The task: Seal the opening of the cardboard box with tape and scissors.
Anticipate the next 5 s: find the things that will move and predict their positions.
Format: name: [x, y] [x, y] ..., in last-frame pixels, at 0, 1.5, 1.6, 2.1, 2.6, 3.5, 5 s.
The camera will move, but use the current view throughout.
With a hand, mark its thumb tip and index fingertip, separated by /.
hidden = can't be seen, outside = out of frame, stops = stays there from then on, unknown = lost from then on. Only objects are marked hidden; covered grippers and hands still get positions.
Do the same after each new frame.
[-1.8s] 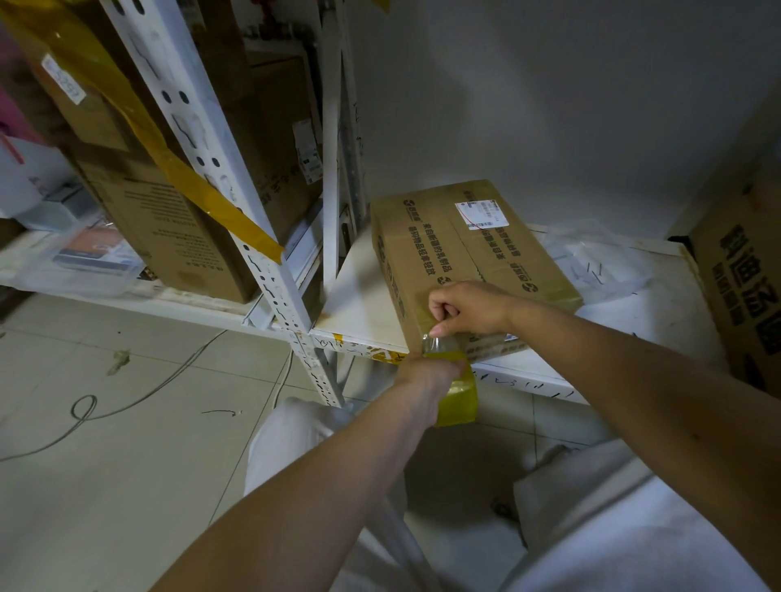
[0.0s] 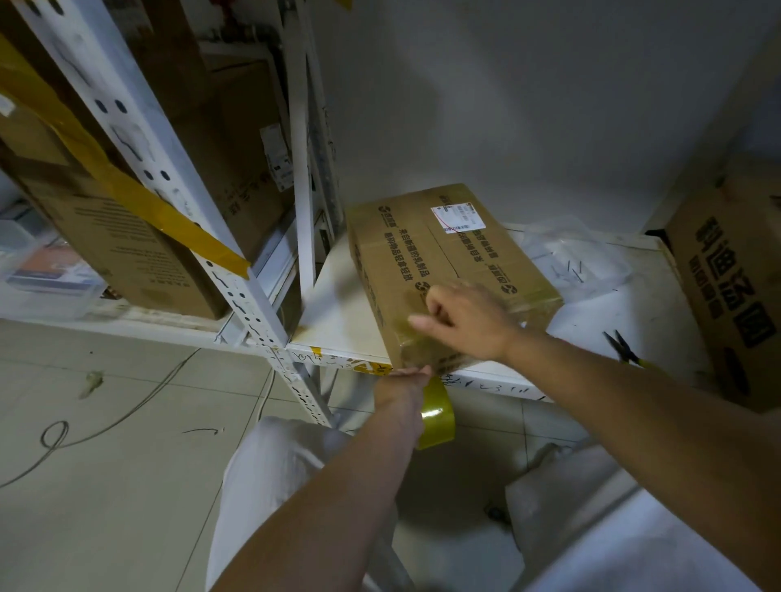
yellow tape roll: [433, 413] [393, 400] [394, 401] [392, 401] [384, 400] [395, 409] [382, 403]
red-handled scissors: hidden [497, 366] [483, 360] [451, 351] [443, 354] [580, 366] [549, 368]
left hand: [433, 376]/[425, 375] [407, 367]/[400, 362] [408, 367]/[400, 362] [409, 366]/[402, 359] [404, 365]/[399, 361] [407, 373]/[405, 368] [398, 368]/[392, 362]
right hand: [409, 317]/[436, 317] [487, 375]/[493, 385] [471, 369]/[477, 378] [440, 360]/[458, 369] [426, 369]/[451, 371] [563, 379]/[593, 364] [395, 356]/[406, 296]

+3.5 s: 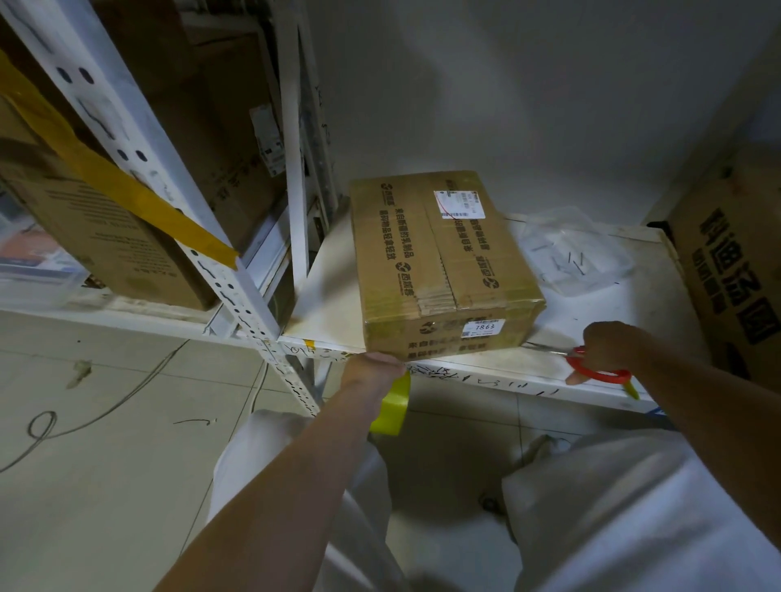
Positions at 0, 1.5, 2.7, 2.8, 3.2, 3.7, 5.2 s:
yellow tape roll: [390, 405] [370, 400] [400, 391] [410, 390] [432, 389] [440, 389] [524, 347]
red-handled scissors: [581, 361] [547, 351] stops
left hand: [403, 367]/[401, 362] [394, 363]/[388, 356] [401, 324]/[415, 329] [404, 319]/[426, 322] [417, 309]/[427, 291] [421, 305]/[436, 286] [498, 309]/[473, 272]
right hand: [562, 374]/[594, 360] [391, 350]/[403, 288] [422, 318]/[417, 315] [427, 323]/[424, 310] [441, 320]/[443, 321] [437, 309]/[427, 302] [541, 285]/[517, 321]

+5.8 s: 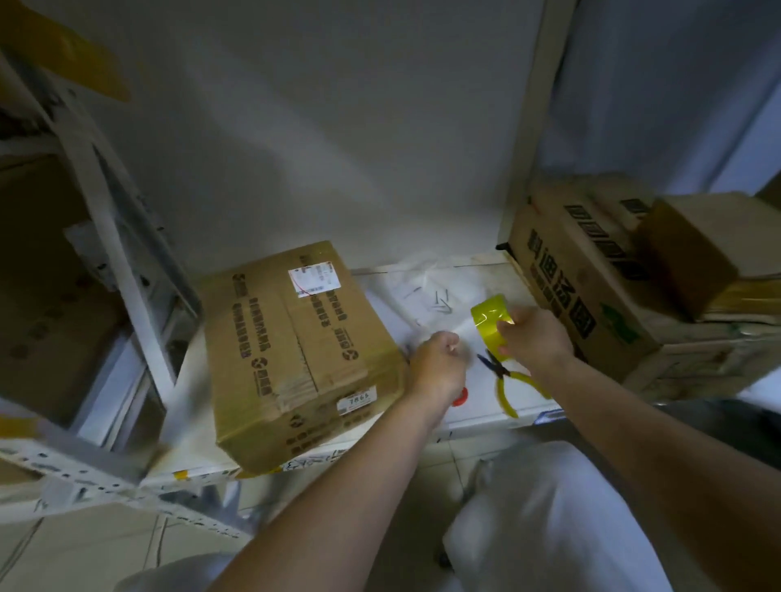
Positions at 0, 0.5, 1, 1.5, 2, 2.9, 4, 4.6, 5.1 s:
yellow tape roll: [493, 325] [508, 286] [484, 285] [473, 285] stops
red-handled scissors: [459, 395] [459, 395] [459, 395] [417, 395] [428, 390] [501, 312] [492, 314] stops
yellow-handled pliers: [506, 380] [506, 380] [506, 380] [506, 380] [506, 380] [506, 380] [488, 358] [458, 336] [454, 348]
clear plastic container with nails: [433, 299] [435, 291] [412, 286] [412, 284] [414, 283] [411, 285] [410, 285] [408, 292] [408, 292]
left hand: [450, 348]/[460, 334] [456, 324]/[458, 310] [411, 317]/[408, 309] [417, 318]/[422, 307] [414, 318]/[420, 306] [431, 317]/[432, 305] [422, 328]/[427, 312] [383, 329]/[396, 309] [249, 374]/[212, 396]
right hand: [498, 321]/[497, 331] [520, 300]/[517, 297] [491, 309]/[480, 289] [408, 379]/[419, 366] [432, 374]/[439, 360] [503, 308]/[517, 305] [486, 361]/[482, 354] [433, 330]/[437, 335] [377, 331]/[392, 333]

